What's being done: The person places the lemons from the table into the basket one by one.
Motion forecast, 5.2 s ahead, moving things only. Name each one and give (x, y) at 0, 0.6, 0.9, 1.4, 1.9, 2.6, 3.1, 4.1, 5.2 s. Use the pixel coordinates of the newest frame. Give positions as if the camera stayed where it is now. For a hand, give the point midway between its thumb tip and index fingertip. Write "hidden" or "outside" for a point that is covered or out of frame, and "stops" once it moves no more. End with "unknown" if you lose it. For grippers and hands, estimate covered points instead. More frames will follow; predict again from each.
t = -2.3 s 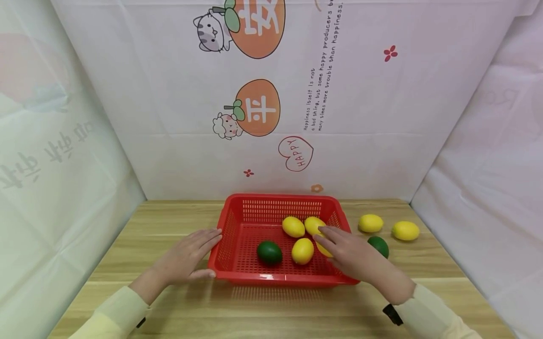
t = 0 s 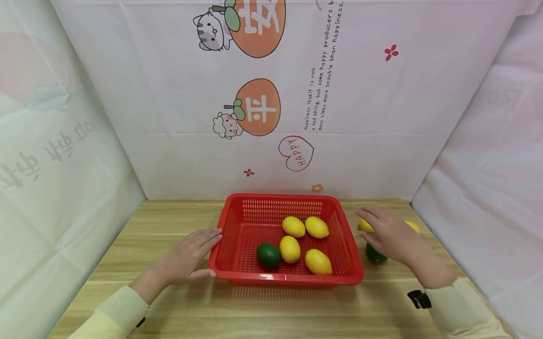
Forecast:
dark green lemon: (377, 251) (377, 251) (377, 251) (375, 249) (374, 249) (373, 247) (373, 248) (374, 247) (374, 236)
right hand: (361, 223) (374, 227) (375, 233) (371, 239) (371, 241) (369, 242) (369, 243) (370, 246) (371, 235)

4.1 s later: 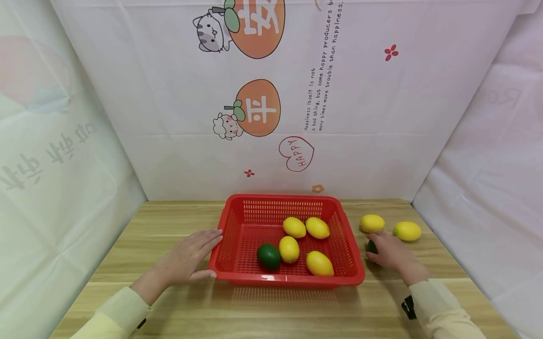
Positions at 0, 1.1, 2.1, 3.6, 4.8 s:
dark green lemon: (375, 248) (375, 236) (366, 228) hidden (317, 245)
right hand: (371, 246) (372, 235) (363, 226) (332, 230) (313, 245)

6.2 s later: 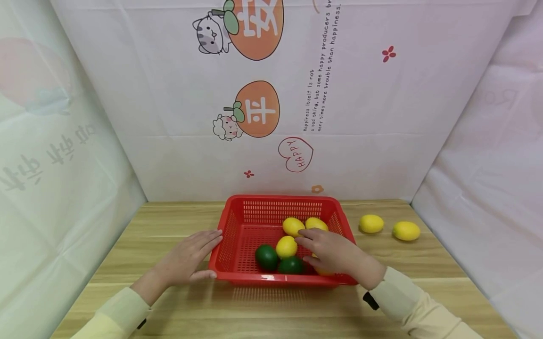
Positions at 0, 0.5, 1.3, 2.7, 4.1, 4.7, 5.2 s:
right hand: (305, 254) (308, 249) (327, 231) (368, 214) (367, 222) stops

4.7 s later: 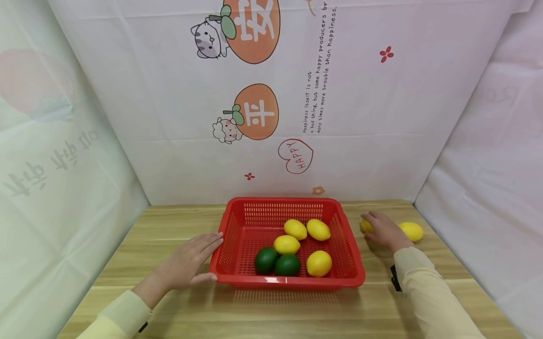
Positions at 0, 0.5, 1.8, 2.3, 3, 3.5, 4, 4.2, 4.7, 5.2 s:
yellow lemon: (368, 226) (368, 226) (369, 219) (367, 212) (364, 208) (357, 207) (346, 209) (340, 211) (330, 218) (319, 227)
right hand: (369, 225) (368, 225) (372, 219) (370, 216) (367, 213) (359, 212) (349, 215) (345, 218) (333, 225) (323, 232)

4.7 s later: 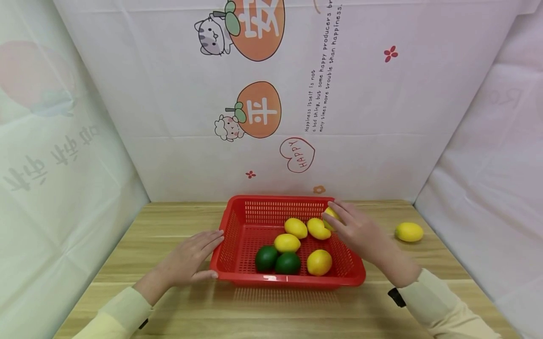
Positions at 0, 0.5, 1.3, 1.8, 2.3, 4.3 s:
yellow lemon: (332, 218) (321, 226) (314, 237) (310, 243) stops
right hand: (335, 225) (325, 232) (316, 244) (312, 250) (311, 254) (347, 221)

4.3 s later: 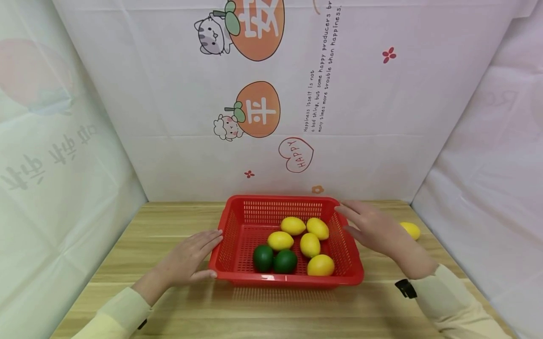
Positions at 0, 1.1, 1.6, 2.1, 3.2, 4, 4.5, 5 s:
right hand: (346, 221) (385, 210) (396, 218) (399, 226) (399, 233) stops

